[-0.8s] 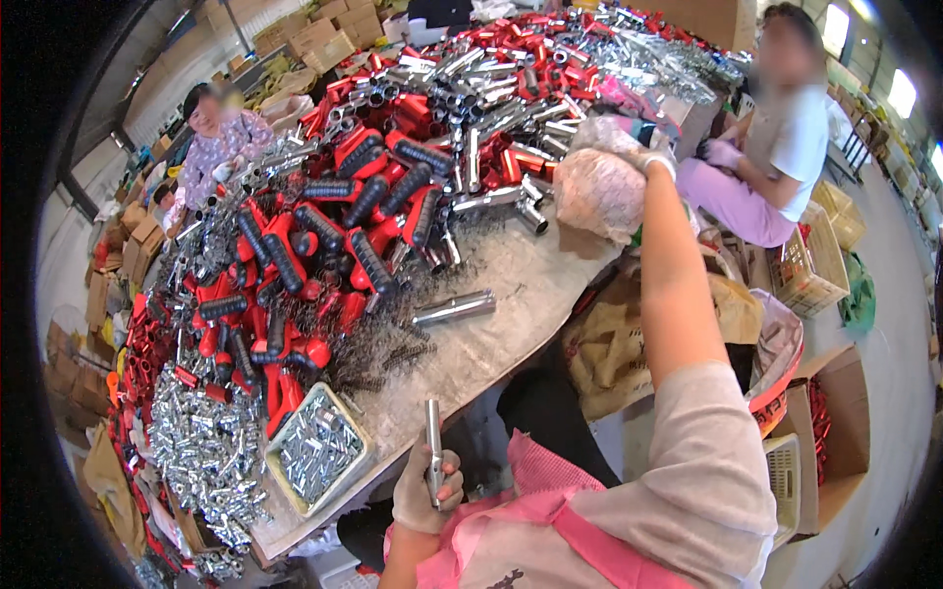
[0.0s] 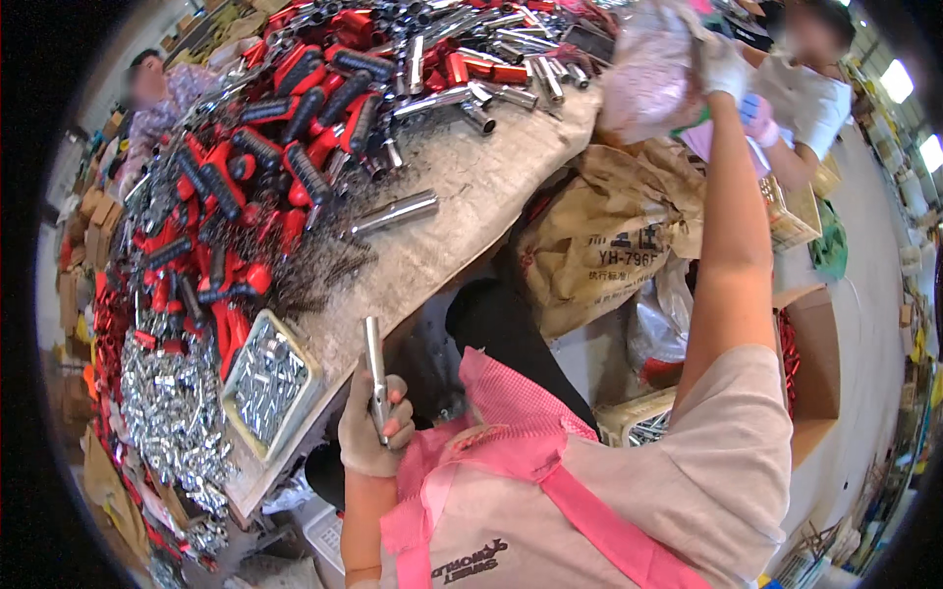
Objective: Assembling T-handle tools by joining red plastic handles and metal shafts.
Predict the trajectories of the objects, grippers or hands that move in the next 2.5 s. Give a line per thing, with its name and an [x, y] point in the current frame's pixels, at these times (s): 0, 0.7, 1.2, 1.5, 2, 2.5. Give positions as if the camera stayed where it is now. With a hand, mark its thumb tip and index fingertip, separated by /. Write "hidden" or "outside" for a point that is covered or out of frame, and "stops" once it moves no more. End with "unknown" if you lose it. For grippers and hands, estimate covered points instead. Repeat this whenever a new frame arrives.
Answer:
silver metal shaft: [376, 378] [400, 397] [381, 411] [363, 421] [343, 424] [347, 431]
short red metallic sleeve: hidden hidden [515, 228] [389, 247] [364, 254] [364, 254]
left hand: [363, 373]/[379, 346] [388, 399]/[385, 368] [371, 411]/[372, 387] [352, 427]/[354, 399] [331, 434]/[337, 407] [332, 434]/[340, 411]
right hand: [702, 38]/[717, 43] [559, 195]/[568, 190] [539, 222]/[537, 215] [411, 222]/[416, 205] [359, 274]/[344, 255] [366, 336]/[343, 329]

